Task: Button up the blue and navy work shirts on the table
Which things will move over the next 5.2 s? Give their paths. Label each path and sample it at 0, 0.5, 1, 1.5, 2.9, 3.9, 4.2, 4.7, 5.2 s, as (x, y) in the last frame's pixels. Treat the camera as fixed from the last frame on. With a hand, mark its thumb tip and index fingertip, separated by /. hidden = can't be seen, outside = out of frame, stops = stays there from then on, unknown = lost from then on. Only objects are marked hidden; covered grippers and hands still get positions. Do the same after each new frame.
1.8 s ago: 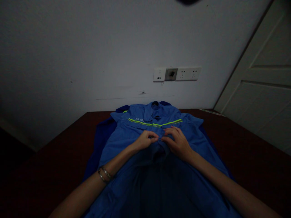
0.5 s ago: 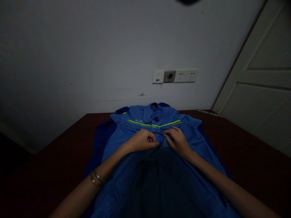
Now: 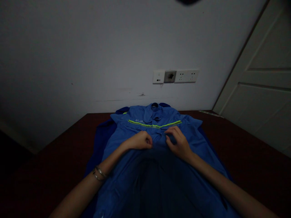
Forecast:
left hand: (151, 147)/(152, 148) (156, 137)/(154, 138) (151, 145)/(152, 142) (167, 159)/(162, 150) (154, 135)/(158, 134) (158, 137)/(156, 132) (156, 136)/(156, 132) stops
right hand: (167, 138)/(163, 135) (161, 147)/(156, 136) (168, 141)/(160, 136) (175, 129)/(176, 131) (162, 125)/(161, 128) (162, 129)/(161, 132) (160, 130)/(160, 134) (160, 128)/(161, 132) (159, 129)/(158, 132)

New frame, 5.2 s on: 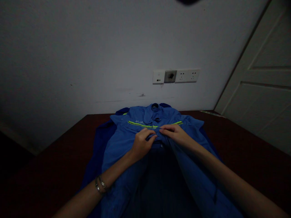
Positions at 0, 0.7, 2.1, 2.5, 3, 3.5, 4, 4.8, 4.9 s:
left hand: (156, 136)/(157, 136) (155, 134)/(155, 135) (154, 136)/(156, 135) (153, 137)/(156, 136) (160, 142)/(160, 138) (159, 140)/(160, 140) (159, 141)/(161, 141) (156, 142)/(160, 139) (156, 142)/(160, 139)
right hand: (160, 131)/(158, 134) (159, 131)/(156, 132) (158, 136)/(157, 134) (158, 139)/(160, 137) (159, 140)/(162, 139) stops

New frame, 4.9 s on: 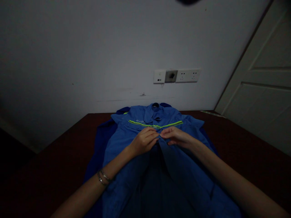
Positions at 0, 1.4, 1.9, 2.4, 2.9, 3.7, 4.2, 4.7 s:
light blue work shirt with a neon stripe: (159, 151) (159, 152) (158, 152) (157, 146) (157, 144) (154, 143) (155, 148) (155, 153)
left hand: (157, 140)/(161, 137) (162, 144)/(162, 144) (160, 149)/(162, 146) (147, 118)/(148, 124) (138, 110)/(138, 111) (143, 122)/(142, 124) (144, 129)/(144, 126) (143, 128)/(143, 127)
right hand: (161, 137)/(161, 137) (159, 139)/(160, 140) (159, 144)/(161, 145) (166, 130)/(166, 136) (171, 113)/(171, 114) (160, 160)/(156, 144) (160, 176)/(154, 171) outside

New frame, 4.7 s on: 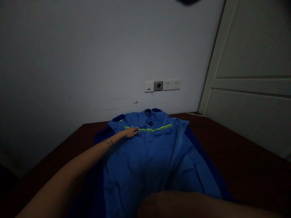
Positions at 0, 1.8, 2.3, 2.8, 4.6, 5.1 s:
light blue work shirt with a neon stripe: (150, 151) (152, 164) (154, 164) (153, 161) (152, 164) (151, 163)
left hand: (139, 132)/(139, 132) (112, 193)/(104, 199) (78, 204)/(73, 205) (99, 190)/(89, 194) (90, 196)/(70, 212) (77, 217)/(74, 210)
right hand: outside/(140, 215) (193, 168)/(192, 172) (220, 167)/(219, 168) (218, 175)/(215, 168) unknown

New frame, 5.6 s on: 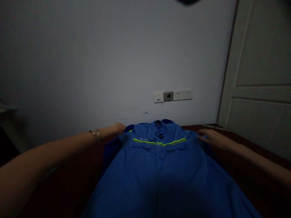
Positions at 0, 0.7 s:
right hand: (198, 137)/(196, 137) (169, 129)/(168, 126)

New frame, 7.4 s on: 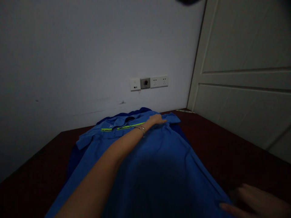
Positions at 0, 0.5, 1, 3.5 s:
left hand: (167, 121)/(160, 120) (170, 123)/(169, 124) (164, 119)/(164, 121) unknown

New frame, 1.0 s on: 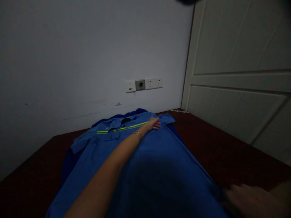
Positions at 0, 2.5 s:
right hand: (219, 197)/(229, 205) outside

